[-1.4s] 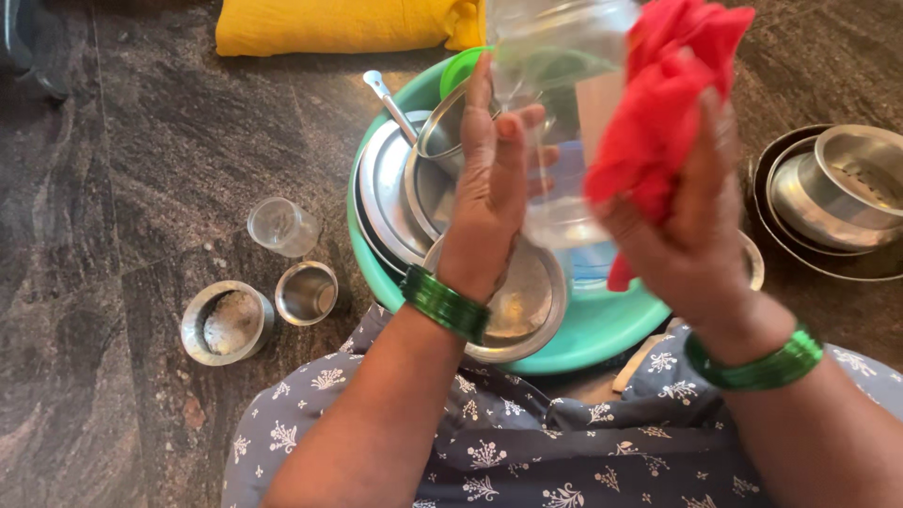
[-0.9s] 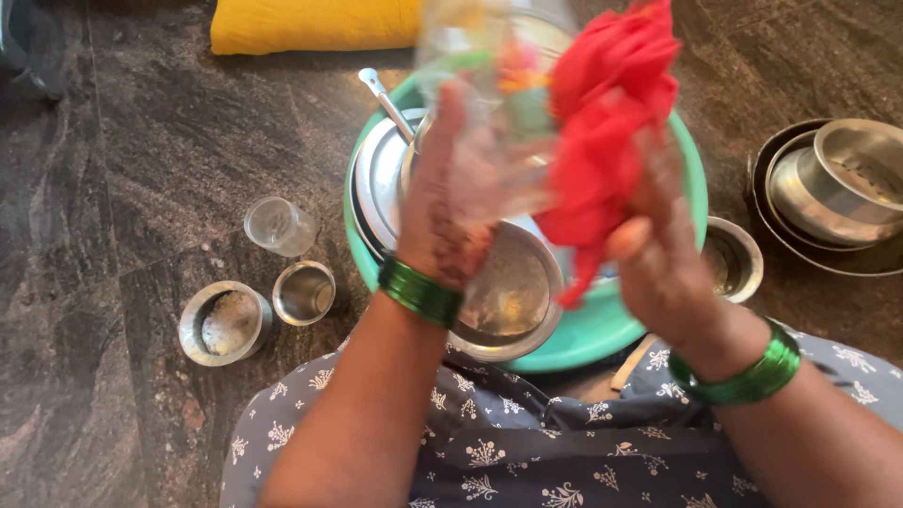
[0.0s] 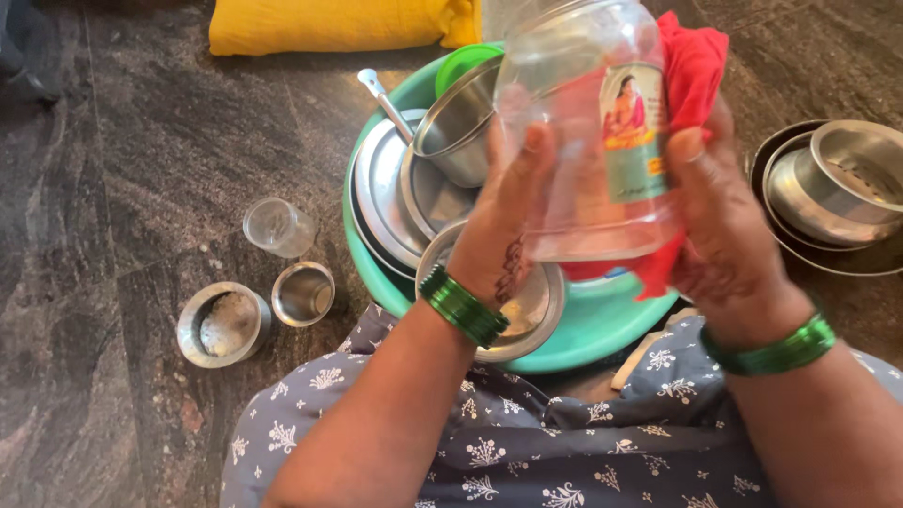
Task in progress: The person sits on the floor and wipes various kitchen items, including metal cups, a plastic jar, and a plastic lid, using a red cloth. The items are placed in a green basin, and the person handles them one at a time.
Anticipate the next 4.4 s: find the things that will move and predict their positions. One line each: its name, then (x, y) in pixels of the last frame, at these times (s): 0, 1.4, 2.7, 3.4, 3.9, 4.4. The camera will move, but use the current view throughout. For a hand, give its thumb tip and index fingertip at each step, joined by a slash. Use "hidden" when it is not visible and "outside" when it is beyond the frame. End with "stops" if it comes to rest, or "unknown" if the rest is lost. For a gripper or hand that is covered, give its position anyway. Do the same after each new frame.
clear plastic jar with label: (586, 134) (541, 97) (503, 103) (534, 131) (482, 120) (464, 62)
red cloth: (691, 85) (631, 110) (593, 169) (570, 202) (550, 182) (554, 118)
left hand: (537, 126)/(518, 82) (530, 131)/(471, 66) (408, 100)/(425, 51) (443, 123)/(440, 109) (413, 89)/(478, 81) (433, 86)/(487, 82)
right hand: (683, 134)/(679, 61) (594, 208)/(652, 94) (574, 203)/(594, 193) (547, 225)/(554, 186) (543, 227)/(538, 190) (537, 167)/(559, 137)

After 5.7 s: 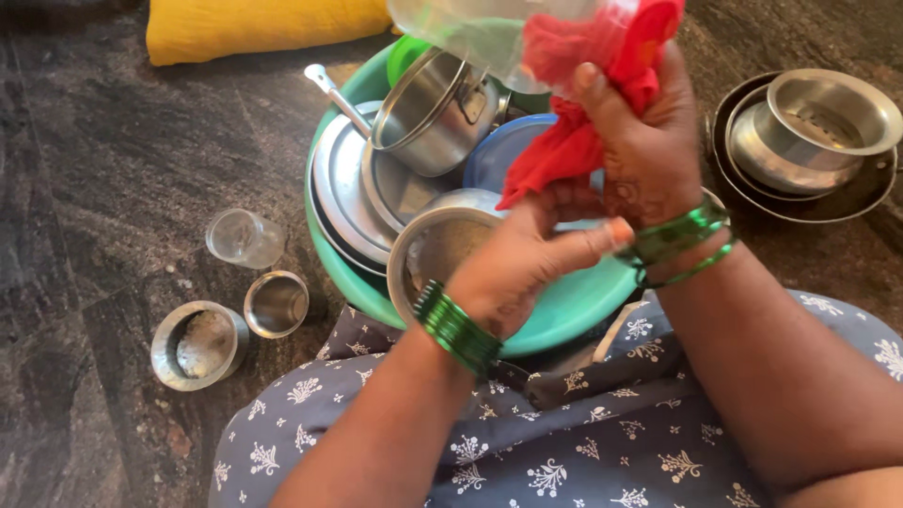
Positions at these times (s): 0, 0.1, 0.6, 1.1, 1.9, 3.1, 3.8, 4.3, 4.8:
clear plastic jar with label: (501, 28) (494, 30) (397, 125) (395, 123) (401, 120) (398, 126) (418, 170) (503, 203) (507, 260)
red cloth: (593, 85) (602, 75) (483, 172) (469, 188) (501, 209) (473, 189) (567, 191) (590, 81) (495, 136)
left hand: (608, 223)/(592, 177) (548, 178)/(542, 174) (324, 113)/(366, 102) (318, 120)/(390, 85) (324, 129)/(410, 93) (327, 123)/(412, 94) (357, 126)/(442, 137) (418, 128)/(421, 159) (437, 145)/(433, 170)
right hand: (579, 70)/(599, 33) (582, 77)/(603, 36) (477, 227)/(474, 202) (471, 233)/(478, 201) (472, 230)/(472, 179) (473, 226)/(468, 193) (545, 134)/(515, 125) (555, 114)/(558, 59) (491, 204)/(477, 115)

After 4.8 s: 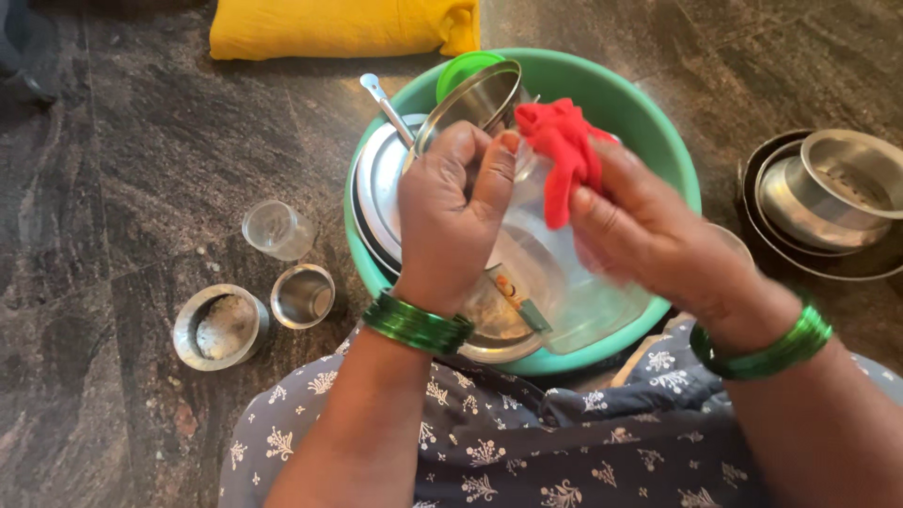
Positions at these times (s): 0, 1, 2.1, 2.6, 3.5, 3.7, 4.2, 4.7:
clear plastic jar with label: (557, 268) (529, 251) (543, 267) (536, 260) (552, 251) (541, 259) (547, 259) (557, 243)
red cloth: (564, 148) (560, 152) (568, 156) (562, 163) (586, 145) (562, 159) (572, 157) (583, 148)
left hand: (506, 150)/(497, 174) (501, 146)/(501, 190) (490, 151)/(505, 163) (495, 148)/(498, 194) (498, 147)/(505, 190) (511, 154)/(512, 201) (527, 159)/(515, 195) (536, 151)/(522, 182)
right hand: (553, 211)/(547, 127) (543, 277)/(545, 138) (548, 265)/(544, 147) (534, 276)/(557, 138) (556, 253)/(576, 121) (532, 277)/(565, 125) (536, 280)/(597, 112) (537, 264)/(589, 116)

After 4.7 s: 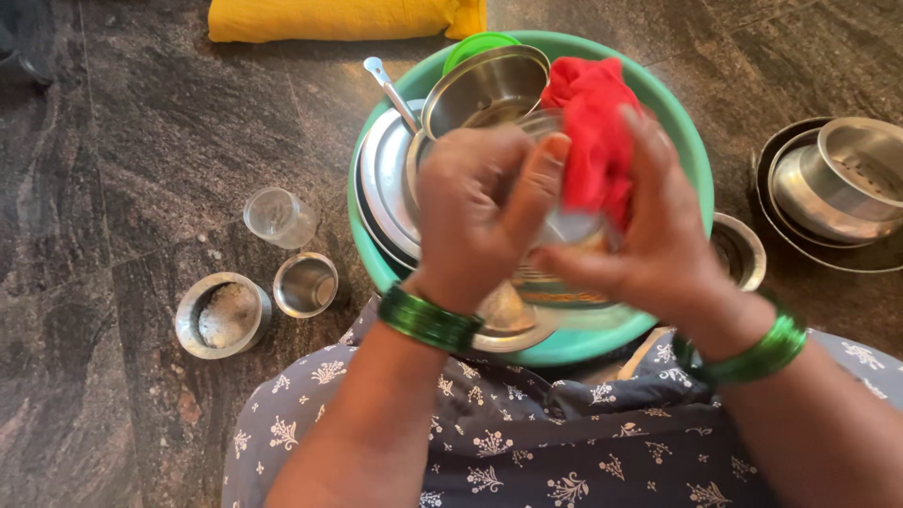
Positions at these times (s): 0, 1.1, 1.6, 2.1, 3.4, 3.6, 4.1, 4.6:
clear plastic jar with label: (564, 233) (546, 262) (517, 249) (517, 227) (629, 180) (625, 168) (572, 129) (563, 132)
red cloth: (593, 134) (570, 149) (555, 138) (561, 150) (763, 50) (748, 71) (678, 97) (665, 115)
left hand: (546, 136)/(529, 169) (513, 132)/(509, 174) (446, 108)/(455, 151) (421, 99)/(429, 157) (524, 144)/(545, 135) (655, 248)/(551, 94) (510, 127)/(485, 62) (475, 106)/(515, 63)
right hand: (543, 254)/(600, 99) (531, 260)/(577, 125) (552, 232)/(519, 162) (571, 214)/(541, 145) (713, 120)/(764, 42) (700, 132)/(789, 45) (644, 170)/(642, 116) (670, 165)/(661, 108)

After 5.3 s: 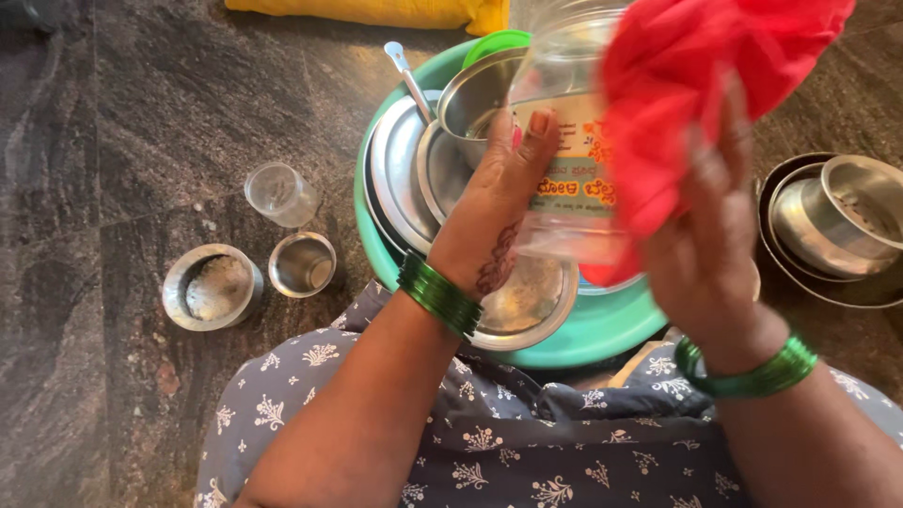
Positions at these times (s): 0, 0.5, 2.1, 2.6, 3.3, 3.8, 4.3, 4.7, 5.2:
clear plastic jar with label: (578, 141) (589, 142) (194, 158) (209, 197) stops
red cloth: (691, 92) (710, 95) hidden hidden outside outside outside outside outside
round blue plastic lid: (627, 216) (627, 216) (627, 216) (627, 216) (627, 216) (627, 216) (604, 209) (607, 184) (570, 174)
left hand: (533, 117)/(534, 74) (534, 109)/(565, 81) (243, 175)/(136, 173) (238, 202)/(120, 202) (495, 138)/(498, 109) (598, 150)/(609, 126) (683, 189)/(668, 170) (634, 160)/(625, 135) (516, 178)/(503, 140)
right hand: (637, 193)/(656, 134) (664, 181)/(684, 96) unknown

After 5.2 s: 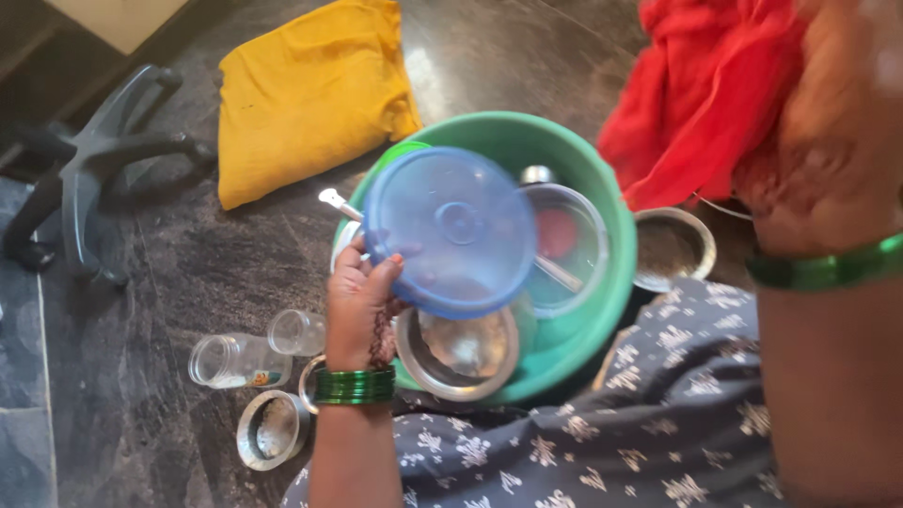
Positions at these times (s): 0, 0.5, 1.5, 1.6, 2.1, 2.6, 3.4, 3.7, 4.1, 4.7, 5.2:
red cloth: (705, 99) (445, 176) (428, 207) (461, 148) (477, 185) (479, 195) (478, 192) (458, 197) (468, 208) (434, 229) (441, 186)
round blue plastic lid: (451, 230) (476, 257) (487, 217) (477, 247) (424, 215) (491, 239) (507, 248) (517, 271) (517, 277) (440, 220) (425, 222)
left hand: (394, 259)/(382, 232) (363, 249)/(422, 222) (342, 256)/(416, 222) (350, 251)/(421, 221) (314, 214)/(352, 181) (424, 228)/(438, 219) (459, 250)/(456, 231) (462, 258)/(459, 233) (461, 252)/(461, 235) (372, 237)/(393, 223) (359, 235)/(376, 224)
right hand: (779, 73)/(800, 7) (458, 268)/(407, 216) (441, 302)/(390, 247) (457, 242)/(421, 178) (513, 253)/(469, 205) (462, 236)/(426, 180) (455, 210)/(438, 168) (478, 205)/(442, 183) (483, 202)/(452, 170) (470, 251)/(441, 179) (467, 243)/(439, 186)

